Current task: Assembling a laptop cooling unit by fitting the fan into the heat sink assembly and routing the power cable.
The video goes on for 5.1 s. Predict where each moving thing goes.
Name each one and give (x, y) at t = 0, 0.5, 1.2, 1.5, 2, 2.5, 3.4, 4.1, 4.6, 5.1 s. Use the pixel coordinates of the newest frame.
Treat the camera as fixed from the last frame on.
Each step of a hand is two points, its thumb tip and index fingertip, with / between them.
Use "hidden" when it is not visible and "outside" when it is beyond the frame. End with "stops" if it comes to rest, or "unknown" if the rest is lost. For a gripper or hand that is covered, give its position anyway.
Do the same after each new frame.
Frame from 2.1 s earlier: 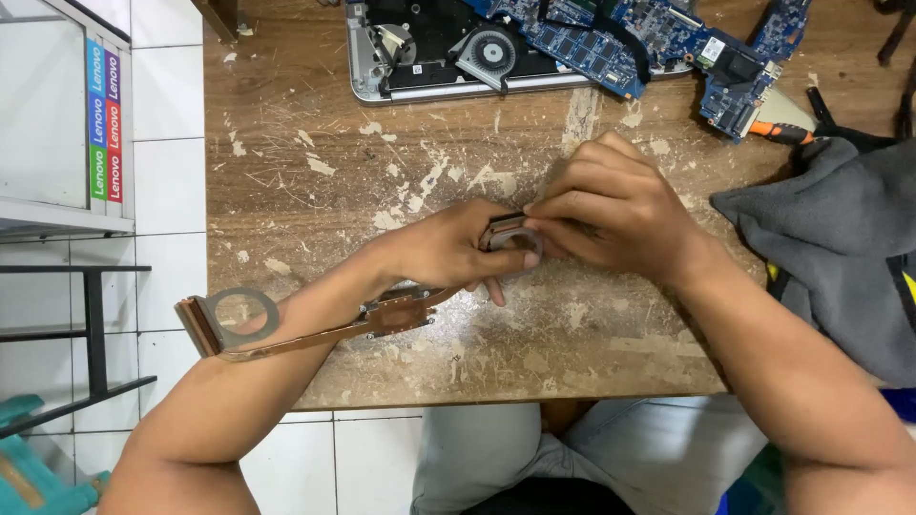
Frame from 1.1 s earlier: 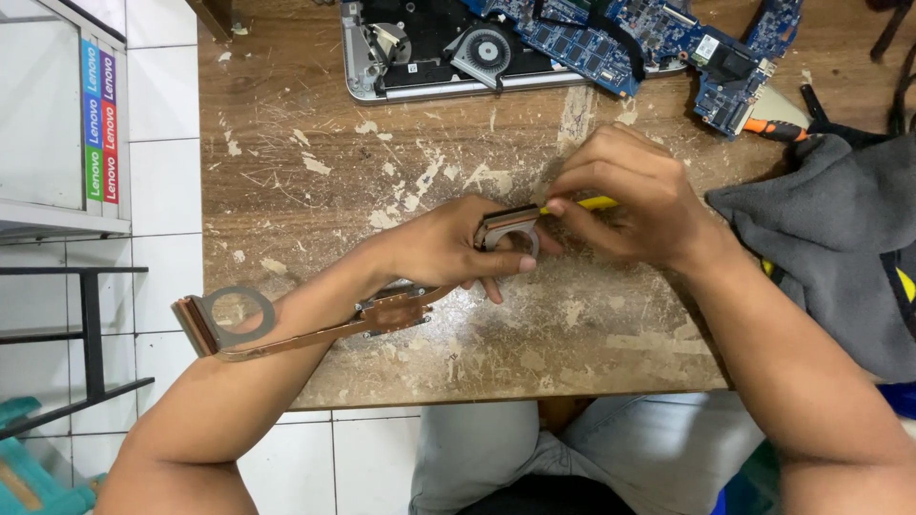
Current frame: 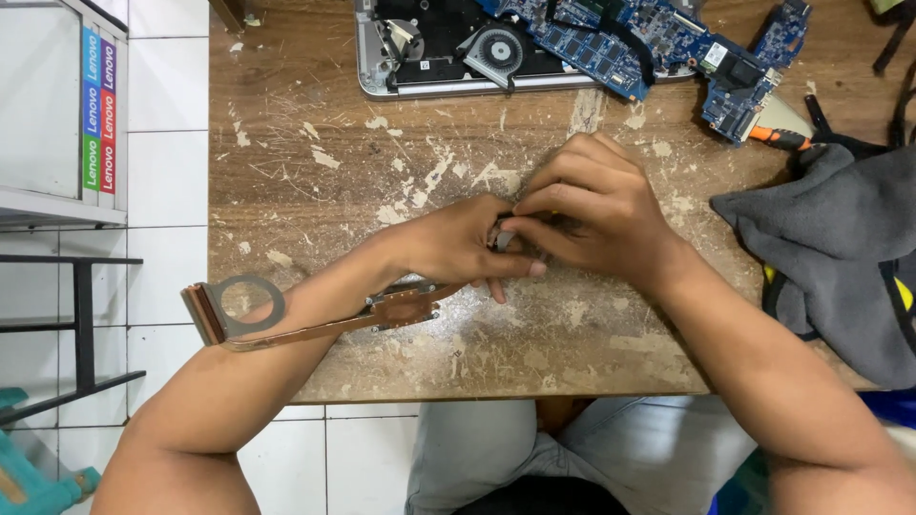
left hand: (540, 273)/(548, 260) (540, 274)/(554, 250) (542, 265)/(551, 252) (540, 263)/(544, 249) (539, 265)/(534, 252) (538, 265)/(530, 252) (543, 264)/(529, 250) (547, 269)/(535, 258) (536, 274)/(534, 256) (540, 260)/(550, 252)
right hand: (502, 216)/(517, 214) (489, 229)/(510, 212) (493, 206)/(512, 198) (523, 193)/(529, 191) (529, 210)/(530, 201) (529, 192)/(534, 192) (519, 209)/(531, 202) (503, 218)/(521, 204) (506, 203)/(533, 206) (498, 213)/(535, 214)

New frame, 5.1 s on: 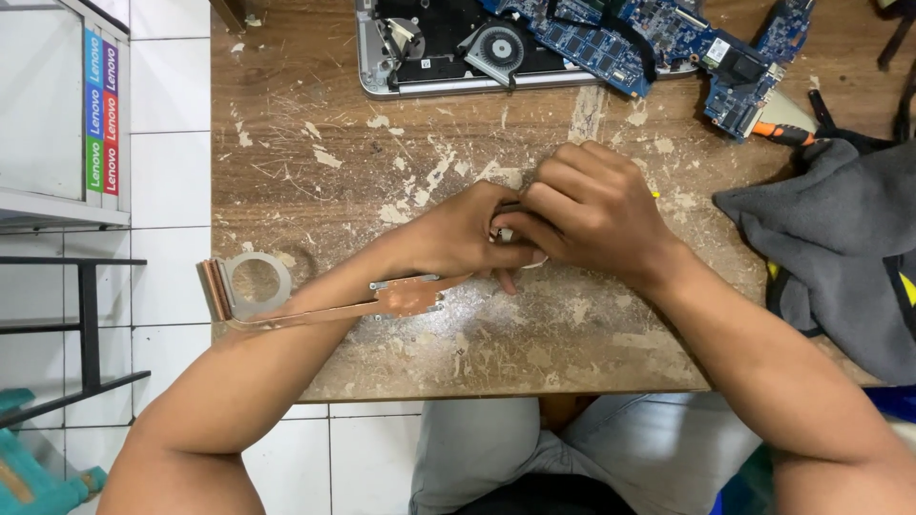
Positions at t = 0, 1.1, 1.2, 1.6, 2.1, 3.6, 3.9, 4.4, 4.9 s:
copper heat sink assembly: (406, 296) (396, 284) (399, 284) (400, 289) (403, 295) (377, 296) stops
small yellow brush: (590, 209) (574, 206) (568, 207) (596, 150) (535, 209) (541, 198) (545, 190) (548, 198) (554, 194)
left hand: (543, 257)/(552, 249) (513, 201)/(548, 162) (514, 198)/(548, 186) (448, 124)/(528, 190) (423, 130)/(533, 185) (446, 129)/(536, 227) (442, 131)/(532, 222) stops
right hand: (500, 211)/(537, 211) (551, 215)/(556, 194) (553, 227)/(558, 205) (591, 155)/(609, 145) (532, 206)/(534, 211) (542, 199)/(542, 217) (551, 191)/(551, 209) (542, 199)/(538, 216) (560, 191)/(551, 212)

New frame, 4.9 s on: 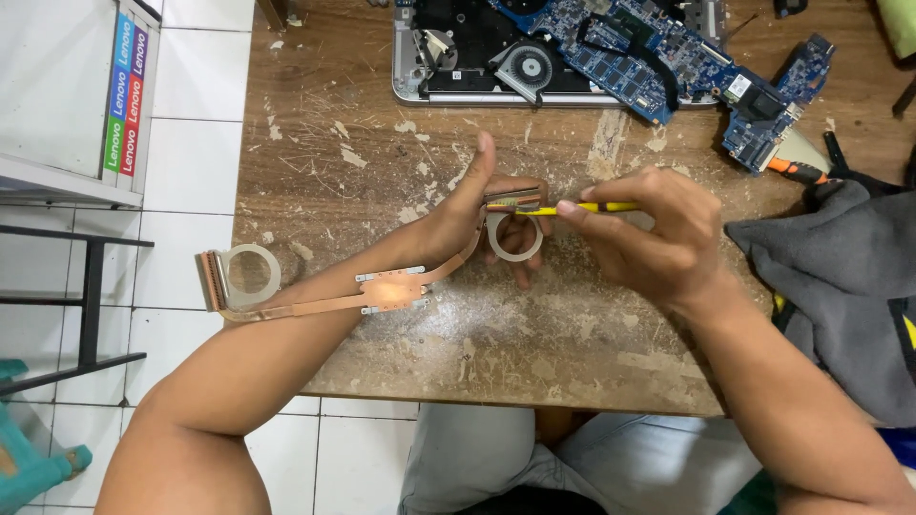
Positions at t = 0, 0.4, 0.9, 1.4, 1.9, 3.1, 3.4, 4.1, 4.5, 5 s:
small yellow brush: (572, 209) (568, 204) (575, 210) (567, 204) (571, 209) (578, 207) (575, 202) (584, 196) (592, 194) (584, 191)
right hand: (578, 207)/(568, 226) (565, 208)/(564, 221) (570, 213)/(565, 226) (565, 206)/(564, 220) (570, 207)/(567, 223) (571, 209)/(575, 218) (575, 198)/(584, 216) (577, 196)/(587, 204) (593, 189)/(596, 201) (591, 184)/(598, 201)

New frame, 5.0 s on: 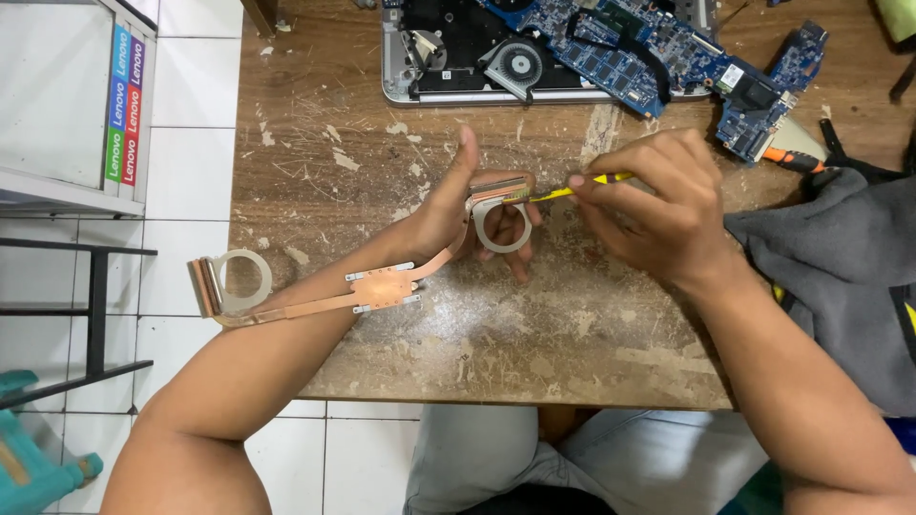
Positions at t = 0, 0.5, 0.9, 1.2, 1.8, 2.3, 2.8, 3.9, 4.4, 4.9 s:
small yellow brush: (575, 187) (574, 195) (600, 178) (588, 199) (566, 205) (557, 212) (550, 221) (571, 220) (587, 207) (581, 204)
left hand: (451, 133)/(538, 225) (452, 136)/(535, 230) (457, 137)/(539, 234) (460, 141)/(542, 239) (478, 149)/(555, 236) (490, 158)/(561, 238) (487, 169)/(567, 227) (470, 173)/(564, 229) (458, 165)/(543, 243) (463, 170)/(557, 229)
right hand: (582, 180)/(590, 197) (575, 201)/(578, 202) (597, 176)/(593, 185) (587, 204)/(590, 204) (567, 210)/(577, 216) (550, 217)/(558, 223) (541, 224)/(540, 231) (567, 226)/(574, 225) (588, 212)/(597, 213) (575, 209)/(588, 212)

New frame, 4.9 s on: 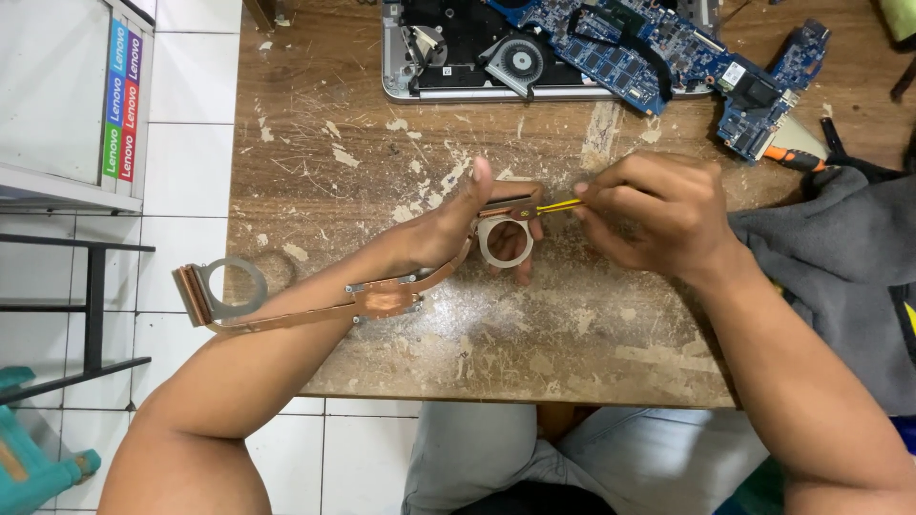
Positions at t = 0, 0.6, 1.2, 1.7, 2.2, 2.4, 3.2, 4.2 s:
small yellow brush: (582, 202) (582, 206) (581, 204) (578, 197) (589, 193) (575, 200) (563, 202) (553, 204)
left hand: (464, 166)/(557, 227) (464, 152)/(555, 236) (478, 154)/(557, 227) (477, 153)/(542, 237) (470, 147)/(550, 231) (482, 156)/(560, 222) (477, 152)/(561, 228) (474, 147)/(547, 235)
right hand: (576, 206)/(589, 210) (575, 209)/(591, 214) (575, 205)/(589, 215) (575, 193)/(591, 209) (584, 193)/(592, 205) (566, 197)/(577, 211) (555, 196)/(568, 216) (549, 202)/(559, 216)

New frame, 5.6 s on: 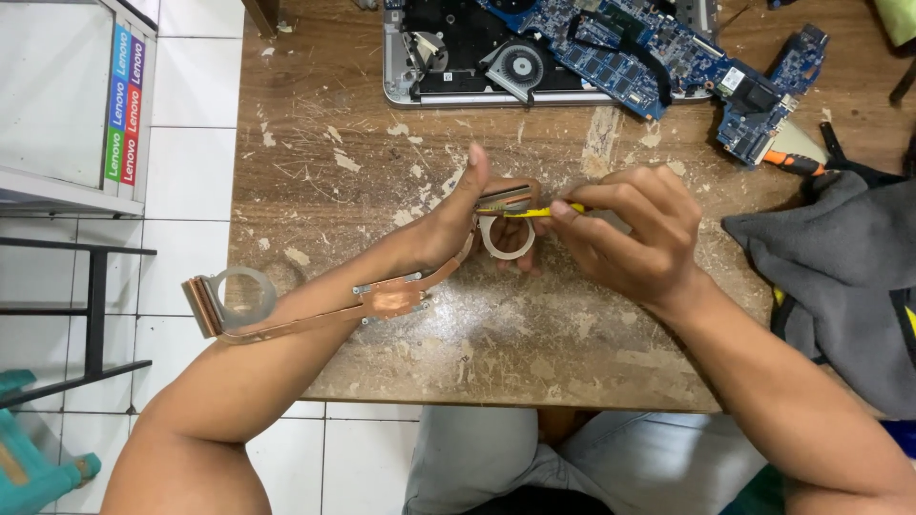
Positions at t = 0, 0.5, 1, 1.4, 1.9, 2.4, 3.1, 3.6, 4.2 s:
left hand: (464, 147)/(548, 236) (471, 157)/(562, 229) (467, 159)/(562, 224) (469, 159)/(565, 218) (471, 159)/(561, 226) (469, 172)/(552, 235) (459, 166)/(551, 230) (459, 159)/(556, 232) (467, 156)/(554, 241)

